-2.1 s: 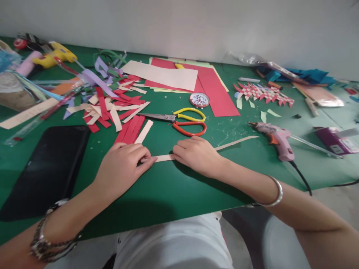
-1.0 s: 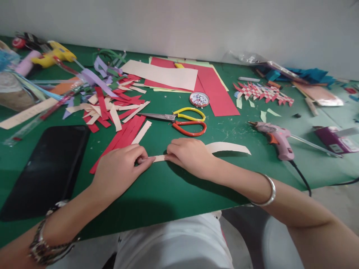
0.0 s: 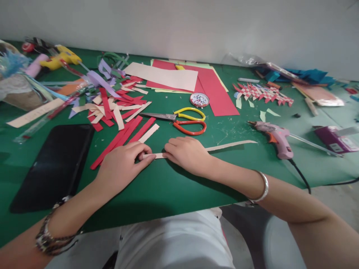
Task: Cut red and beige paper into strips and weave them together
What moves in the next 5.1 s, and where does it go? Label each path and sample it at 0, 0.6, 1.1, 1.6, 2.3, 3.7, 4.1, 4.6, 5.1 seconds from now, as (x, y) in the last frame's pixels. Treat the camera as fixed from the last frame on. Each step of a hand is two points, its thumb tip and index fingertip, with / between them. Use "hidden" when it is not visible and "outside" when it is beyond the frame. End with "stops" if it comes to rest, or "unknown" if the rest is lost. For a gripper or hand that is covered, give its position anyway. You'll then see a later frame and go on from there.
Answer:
long beige paper strip: (185, 153) (186, 153) (186, 153) (182, 154) (183, 152) (193, 150) (194, 150) (190, 154) (183, 156)
left hand: (154, 156)/(146, 160) (153, 155)/(142, 162) (148, 156)/(153, 150) (156, 166)/(164, 159) (169, 184)/(172, 156) (185, 186)/(184, 153) (184, 185)/(183, 153) (182, 193)/(178, 160) (187, 193)/(186, 159)
right hand: (164, 154)/(169, 154) (164, 154)/(169, 154) (164, 153)/(169, 153) (184, 152)/(186, 155) (183, 150)/(189, 151) (194, 148)/(200, 150) (197, 148)/(202, 150) (194, 153)/(198, 155) (197, 153)/(200, 156)

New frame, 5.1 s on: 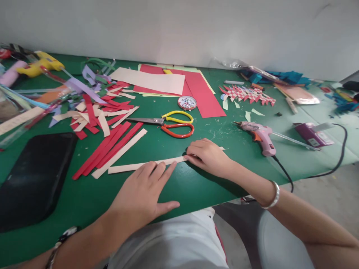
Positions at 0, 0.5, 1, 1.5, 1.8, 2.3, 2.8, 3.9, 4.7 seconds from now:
left hand: (176, 198)/(174, 163) (180, 197)/(176, 162) (183, 199)/(177, 162) (187, 199)/(181, 161) (189, 198)/(183, 162) (193, 197)/(186, 159) (194, 197)/(187, 160) (177, 195)/(178, 163) (138, 206)/(144, 172)
right hand: (185, 157)/(189, 159) (185, 156)/(192, 157) (193, 156)/(198, 158) (193, 153)/(199, 155) (193, 153)/(200, 155) (203, 151)/(210, 154) (203, 152)/(211, 153) (214, 147)/(220, 152) (208, 151)/(207, 141)

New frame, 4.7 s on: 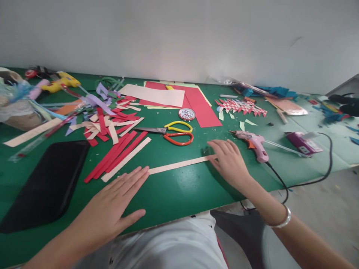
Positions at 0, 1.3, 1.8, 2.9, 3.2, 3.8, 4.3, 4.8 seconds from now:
long beige paper strip: (171, 167) (166, 164) (168, 157) (153, 148) (140, 145) (172, 123) (168, 129) (169, 124)
left hand: (142, 209)/(149, 175) (155, 170)/(156, 170) (164, 156)/(159, 166) (156, 147)/(150, 163) (138, 148)/(128, 166) (170, 127)/(175, 141) (183, 106)/(182, 115) (178, 111)/(176, 118)
right hand: (206, 157)/(205, 148) (199, 167)/(193, 155) (183, 155)/(177, 155) (193, 139)/(192, 145) (207, 123)/(205, 129) (188, 82)/(180, 98) (176, 100)/(171, 101) (179, 96)/(173, 96)

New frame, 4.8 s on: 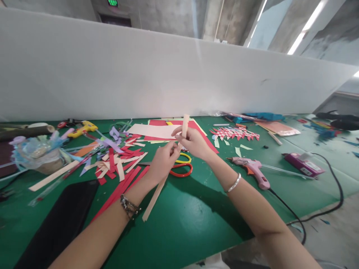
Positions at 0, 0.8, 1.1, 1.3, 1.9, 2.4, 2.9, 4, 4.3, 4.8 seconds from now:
long beige paper strip: (171, 160) (203, 125) (216, 120) (194, 131) (165, 150) (159, 157) (148, 150) (137, 160) (142, 155) (171, 134)
left hand: (177, 149)/(177, 154) (160, 150)/(159, 155) (148, 146)/(145, 152) (167, 140)/(171, 143) (164, 151)/(161, 161) (168, 154)/(163, 166) (150, 151)/(141, 161) (168, 150)/(164, 157) (161, 147)/(157, 152) (131, 137)/(128, 143)
right hand: (178, 138)/(173, 138) (215, 108)/(212, 109) (217, 105)/(214, 106) (196, 114)/(191, 115) (175, 142)/(170, 140) (179, 153)/(181, 157) (192, 140)/(194, 142) (170, 152)/(177, 157) (175, 147)/(186, 150) (202, 129)/(209, 135)

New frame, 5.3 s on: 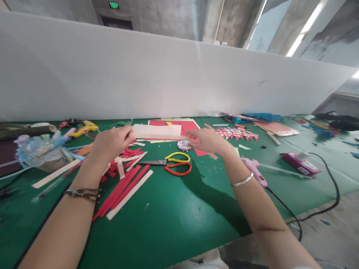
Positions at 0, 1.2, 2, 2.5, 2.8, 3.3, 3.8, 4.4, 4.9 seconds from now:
long beige paper strip: (171, 138) (156, 138) (119, 128) (139, 135) (149, 139) (150, 150) (149, 155) (162, 139) (158, 156)
left hand: (131, 134)/(129, 139) (146, 129)/(137, 144) (79, 115)/(62, 124) unknown
right hand: (187, 142)/(187, 137) (174, 143)/(177, 148) (182, 144)/(185, 147) (172, 141)/(167, 144) (169, 153)/(170, 160) (169, 152)/(171, 159) (172, 154)/(179, 161) (191, 142)/(200, 150) (179, 148)/(179, 153)

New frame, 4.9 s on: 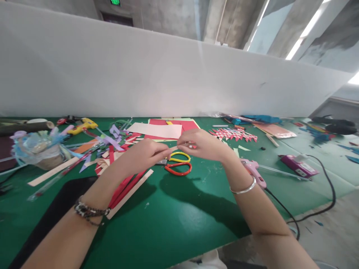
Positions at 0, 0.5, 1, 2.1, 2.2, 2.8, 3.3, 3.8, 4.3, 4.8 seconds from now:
long beige paper strip: (160, 155) (154, 151) (137, 151) (155, 149) (164, 142) (180, 121) (157, 148) (156, 132) (150, 143) (172, 165)
left hand: (172, 152)/(164, 163) (164, 149)/(158, 163) (141, 149)/(137, 165) (151, 145)/(148, 152) (140, 140)/(138, 147) (119, 129)/(118, 135) (149, 130)/(146, 128) (148, 127)/(160, 140) (148, 123)/(153, 130) (181, 156)/(182, 162)
right hand: (181, 147)/(180, 152) (187, 145)/(187, 149) (198, 131)/(198, 135) (178, 146)/(185, 152) (183, 142)/(189, 147) (190, 125)/(192, 134) (161, 151)/(162, 158) (162, 151)/(160, 157) (161, 161)/(161, 168) (175, 131)/(175, 134)

